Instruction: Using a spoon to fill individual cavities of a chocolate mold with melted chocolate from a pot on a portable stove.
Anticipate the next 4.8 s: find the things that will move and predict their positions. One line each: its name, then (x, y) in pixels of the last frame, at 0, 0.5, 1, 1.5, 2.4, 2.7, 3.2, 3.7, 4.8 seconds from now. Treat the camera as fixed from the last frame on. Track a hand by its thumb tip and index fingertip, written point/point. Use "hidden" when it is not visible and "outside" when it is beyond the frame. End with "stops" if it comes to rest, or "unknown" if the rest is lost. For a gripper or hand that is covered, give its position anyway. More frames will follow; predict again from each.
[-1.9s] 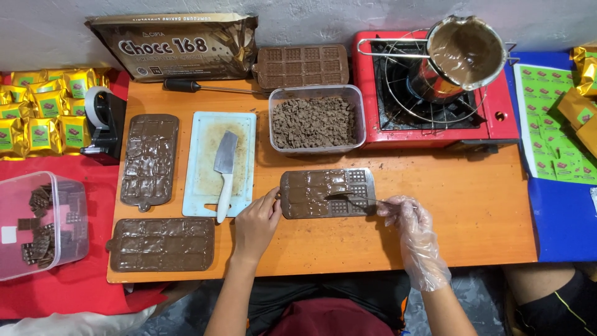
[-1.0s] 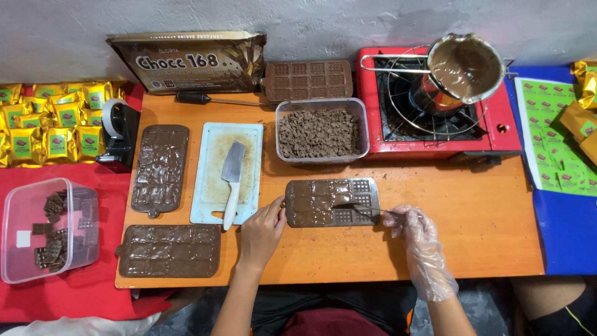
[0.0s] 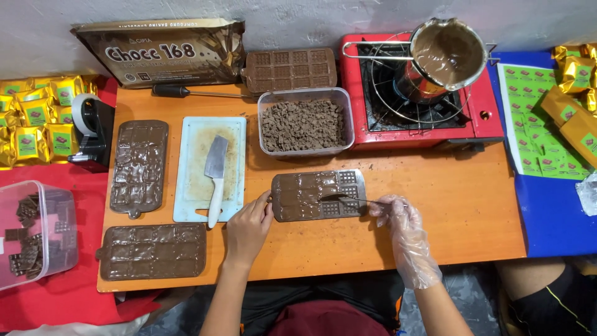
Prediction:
chocolate-coated metal spoon: (354, 199) (362, 191) (357, 187) (351, 192) (353, 201) (350, 198) (352, 184) (353, 177) (362, 178)
right hand: (396, 199)/(380, 202) (407, 191)/(394, 193) (401, 187)/(387, 188) (396, 191)/(382, 192) (397, 202)/(384, 205) (389, 199)/(376, 202) (391, 178)/(374, 180) (390, 171)/(376, 175) (402, 168)/(388, 170)

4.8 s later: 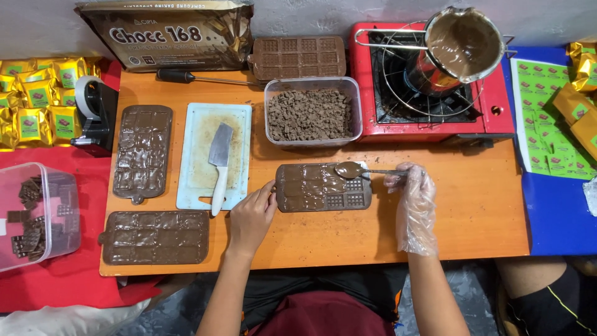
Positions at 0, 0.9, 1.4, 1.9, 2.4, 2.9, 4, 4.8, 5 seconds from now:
chocolate-coated metal spoon: (368, 171) (360, 186) (360, 184) (361, 184) (362, 191) (363, 194) (359, 203) stops
right hand: (410, 161)/(395, 163) (395, 169)/(382, 176) (399, 172)/(382, 179) (408, 178)/(387, 180) (411, 183)/(390, 188) (413, 191)/(395, 195) (401, 215)/(389, 219) stops

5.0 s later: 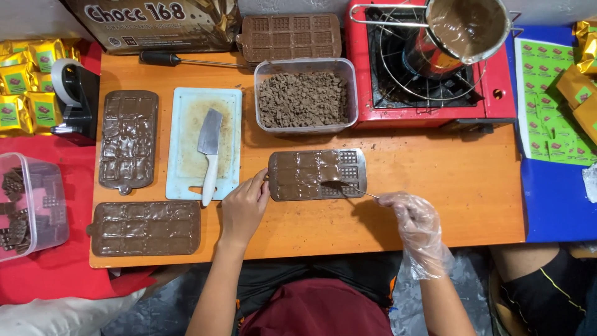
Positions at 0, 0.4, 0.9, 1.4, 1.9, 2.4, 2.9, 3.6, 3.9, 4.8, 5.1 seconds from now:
right hand: (394, 203)/(386, 207) (393, 200)/(386, 206) (399, 202)/(389, 206) (397, 209)/(384, 212) (399, 195)/(385, 201) (389, 210)/(381, 213) (398, 206)/(388, 209) (398, 201)/(391, 210) (392, 206)/(388, 213) (381, 213)/(372, 213) (378, 213)/(371, 212)

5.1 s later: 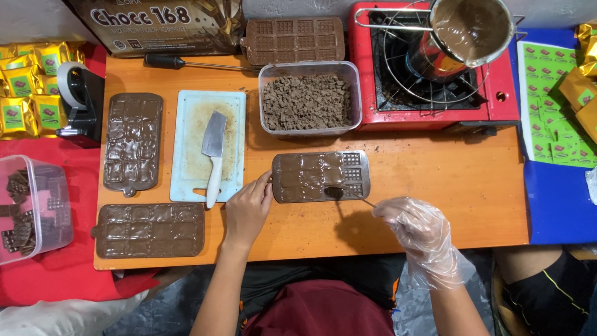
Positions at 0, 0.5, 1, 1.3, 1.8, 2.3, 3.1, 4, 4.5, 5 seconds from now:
chocolate-coated metal spoon: (354, 197) (357, 196) (349, 197) (348, 197) (356, 199) (355, 202) (368, 185) (365, 174) (356, 173) (361, 177)
right hand: (383, 217)/(376, 215) (387, 217)/(377, 212) (378, 221)/(369, 216) (377, 223)/(370, 217) (384, 223)/(378, 218) (386, 228)/(376, 222) (412, 193)/(400, 199) (412, 169)/(394, 176) (404, 166)/(387, 174) (412, 167)/(393, 175)

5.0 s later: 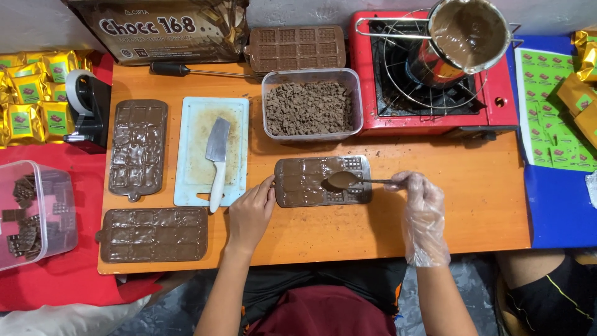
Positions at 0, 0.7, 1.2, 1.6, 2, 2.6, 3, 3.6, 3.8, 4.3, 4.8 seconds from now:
chocolate-coated metal spoon: (363, 181) (360, 174) (371, 179) (367, 177) (363, 178) (362, 192) (355, 203) (355, 204) (358, 213) (362, 213) (359, 209)
right hand: (413, 171)/(394, 179) (402, 150)/(381, 167) (422, 164)/(399, 175) (411, 160)/(389, 175) (407, 160)/(386, 176) (411, 180)/(387, 191) (385, 226)/(376, 224) (380, 229)/(373, 225) (376, 238)/(370, 231) (384, 235)/(379, 228) (386, 233)/(377, 227)

